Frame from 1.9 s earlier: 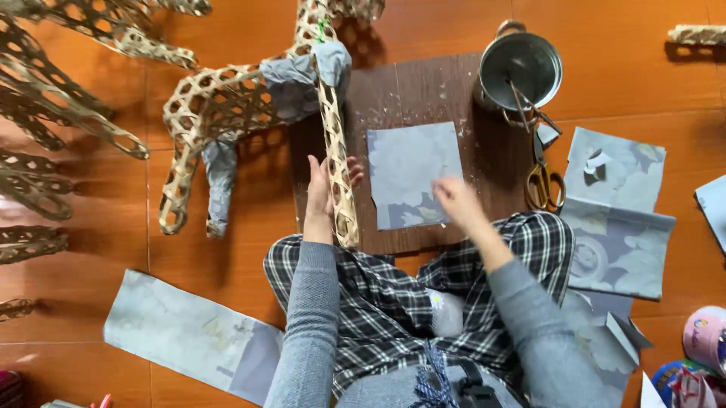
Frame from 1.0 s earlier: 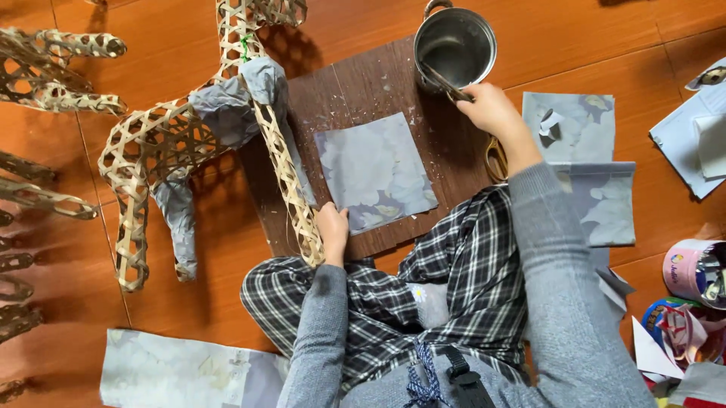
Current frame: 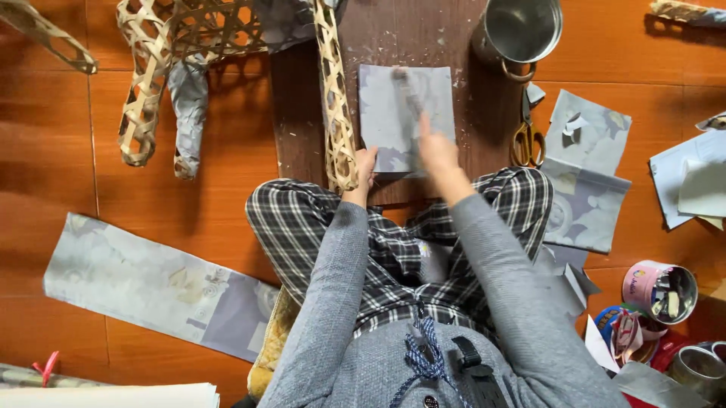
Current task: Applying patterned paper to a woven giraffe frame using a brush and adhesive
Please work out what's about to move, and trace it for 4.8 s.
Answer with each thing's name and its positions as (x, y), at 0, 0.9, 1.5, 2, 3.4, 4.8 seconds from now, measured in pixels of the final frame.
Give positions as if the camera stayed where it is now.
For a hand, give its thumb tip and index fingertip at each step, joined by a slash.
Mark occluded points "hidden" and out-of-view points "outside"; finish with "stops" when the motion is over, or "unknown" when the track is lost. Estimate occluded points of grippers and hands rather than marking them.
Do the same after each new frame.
woven bamboo giraffe frame: (244, 20) (244, 20) (244, 20) (244, 20) (244, 20) (289, 38)
wooden stick glue brush: (413, 104) (450, 192) (468, 107) (520, 62) stops
grey patterned paper square: (406, 118) (409, 122) (413, 125) (414, 120) (356, 104) (353, 90)
left hand: (381, 154)/(375, 157) (378, 154)/(373, 153) (381, 154)/(376, 155) (386, 142)/(389, 148) (272, 68)/(313, 70) (319, 74)/(308, 50)
right hand: (429, 143)/(423, 115) (458, 225)/(460, 203) (477, 141)/(482, 123) (480, 104)/(499, 75) (395, 17)/(395, 40) (350, 65)/(376, 16)

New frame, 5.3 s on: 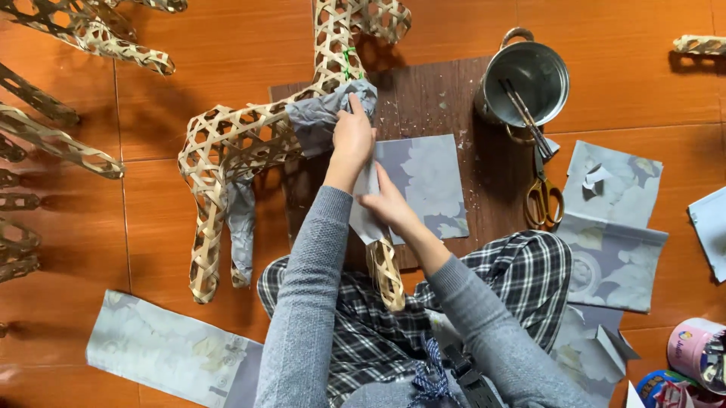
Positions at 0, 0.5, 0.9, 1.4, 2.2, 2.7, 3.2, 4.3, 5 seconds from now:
woven bamboo giraffe frame: (289, 128) (291, 124) (290, 122) (291, 144) (283, 147) (257, 197) (321, 128) (396, 88) (396, 88)
yellow-handled scissors: (542, 190) (542, 190) (542, 190) (542, 190) (542, 190) (542, 190) (542, 190) (536, 180) (505, 226)
grey patterned paper square: (365, 193) (375, 178) (378, 177) (366, 159) (371, 176) (358, 191) (424, 86) (470, 85) (470, 85)
left hand: (376, 131)/(350, 96) (372, 121)/(351, 86) (372, 122)/(351, 88) (371, 195)/(397, 210) (386, 159)/(369, 149) (234, 266)/(207, 266) (253, 202)/(248, 191) (487, 146)/(484, 147) (444, 201)/(444, 196)
right hand: (349, 199)/(367, 157) (397, 199)/(353, 201) (401, 164)/(378, 155) (360, 179)/(353, 152) (359, 243)/(360, 223) (377, 276)/(386, 224) (487, 167)/(460, 161) (532, 199)/(553, 169) (496, 239)/(497, 218)

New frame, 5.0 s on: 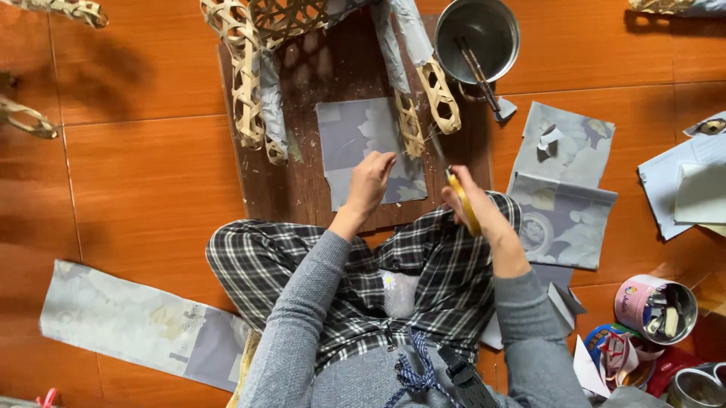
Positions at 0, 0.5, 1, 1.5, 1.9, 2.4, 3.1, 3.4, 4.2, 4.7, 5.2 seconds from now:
yellow-handled scissors: (454, 184) (433, 188) (432, 203) (422, 141) (421, 131) (481, 146) stops
left hand: (395, 161)/(396, 156) (368, 154)/(367, 158) (348, 161)/(349, 162) (339, 177)/(342, 178) (379, 151)/(377, 150) (380, 133)/(381, 133) (332, 186)/(334, 183) (321, 206)/(326, 203) (367, 227)/(370, 199) (352, 204)/(348, 196) (375, 235)/(365, 216)
right hand: (442, 195)/(446, 176) (427, 180)/(420, 181) (435, 187)/(421, 200) (414, 146)/(413, 150) (414, 114)/(415, 131) (476, 149)/(492, 135) (358, 166)/(345, 153) (348, 183)/(348, 181) (361, 231)/(363, 229) (589, 124)/(589, 128) (540, 104)/(540, 105)

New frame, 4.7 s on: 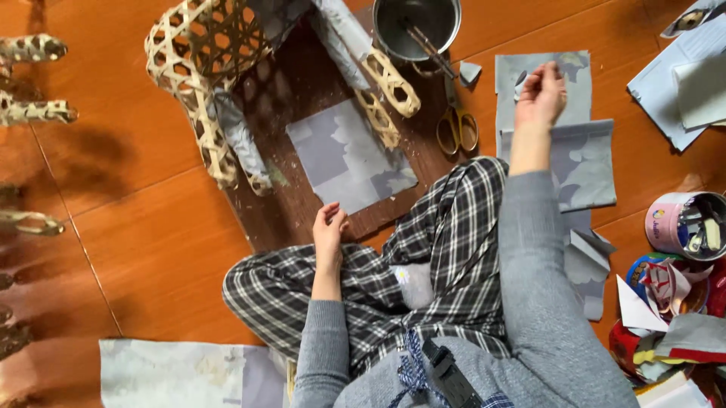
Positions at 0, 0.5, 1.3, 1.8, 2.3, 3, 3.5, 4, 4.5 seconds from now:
wooden stick glue brush: (431, 51) (431, 51) (431, 51) (431, 51) (431, 51) (402, 49) (394, 180) (279, 175) (359, 223)
grey patterned paper square: (349, 156) (349, 156) (349, 156) (349, 156) (349, 156) (337, 161) (318, 162) (311, 158) (317, 158)
left hand: (342, 210)/(338, 204) (375, 233)/(361, 217) (356, 209)/(354, 209) (359, 209)/(337, 193) (317, 198)/(307, 201) (309, 203)/(303, 204) (296, 201)/(293, 202) (300, 197)/(304, 201) (309, 200)/(311, 199)
right hand: (552, 60)/(553, 64) (500, 56)/(501, 57) (368, 211)/(364, 205) (418, 147)/(414, 144) (490, 41)/(493, 26) (415, 73)/(416, 70) (396, 189)/(396, 185) (319, 198)/(296, 180) (392, 254)/(382, 236)

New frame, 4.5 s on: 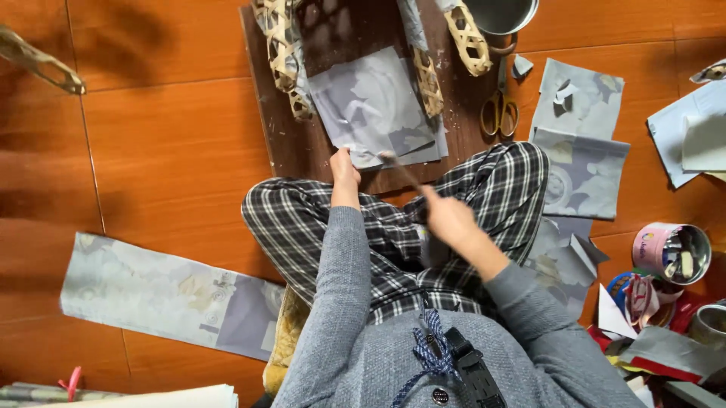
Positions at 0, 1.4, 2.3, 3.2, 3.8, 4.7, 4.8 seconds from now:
wooden stick glue brush: (406, 175) (396, 97) (394, 74) (486, 86) (498, 30) stops
left hand: (350, 147)/(348, 149) (352, 154)/(348, 153) (348, 148)/(346, 148) (351, 145)/(343, 133) (349, 146)/(351, 143) (355, 139)/(354, 129) (354, 138)/(354, 128)
right hand: (431, 211)/(422, 194) (420, 130)/(413, 108) (414, 99)/(411, 88) (470, 115)/(483, 118) (435, 157)/(432, 153) (448, 123)/(459, 108) (392, 166)/(398, 122)

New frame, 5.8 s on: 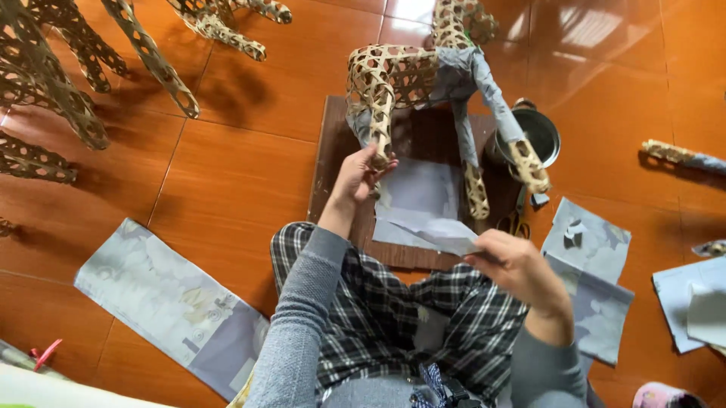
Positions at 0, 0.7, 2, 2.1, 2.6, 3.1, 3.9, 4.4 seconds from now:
woven bamboo giraffe frame: (433, 76) (430, 98) (426, 103) (426, 105) (432, 110) (443, 109) (408, 108) (386, 108)
grey patterned paper square: (499, 108) (504, 142) (503, 145) (505, 148) (503, 149) (503, 146) (470, 140) (458, 132)
grey patterned paper square: (433, 230) (381, 199) (373, 188) (380, 188) (378, 168) (390, 172) (358, 187) (354, 192)
left hand: (374, 142)/(383, 148) (348, 181)/(342, 157) (345, 176)/(324, 147) (374, 159)/(343, 141) (401, 169)/(351, 160) (404, 164)/(374, 157) (366, 169)/(350, 164) (355, 179)/(356, 179)
right hand: (464, 258)/(468, 253) (382, 139)/(381, 113) (383, 151)/(385, 156) (382, 152)/(383, 160) (392, 185)/(392, 177) (397, 248)/(406, 202) (463, 178)/(468, 158) (526, 167)/(528, 159)

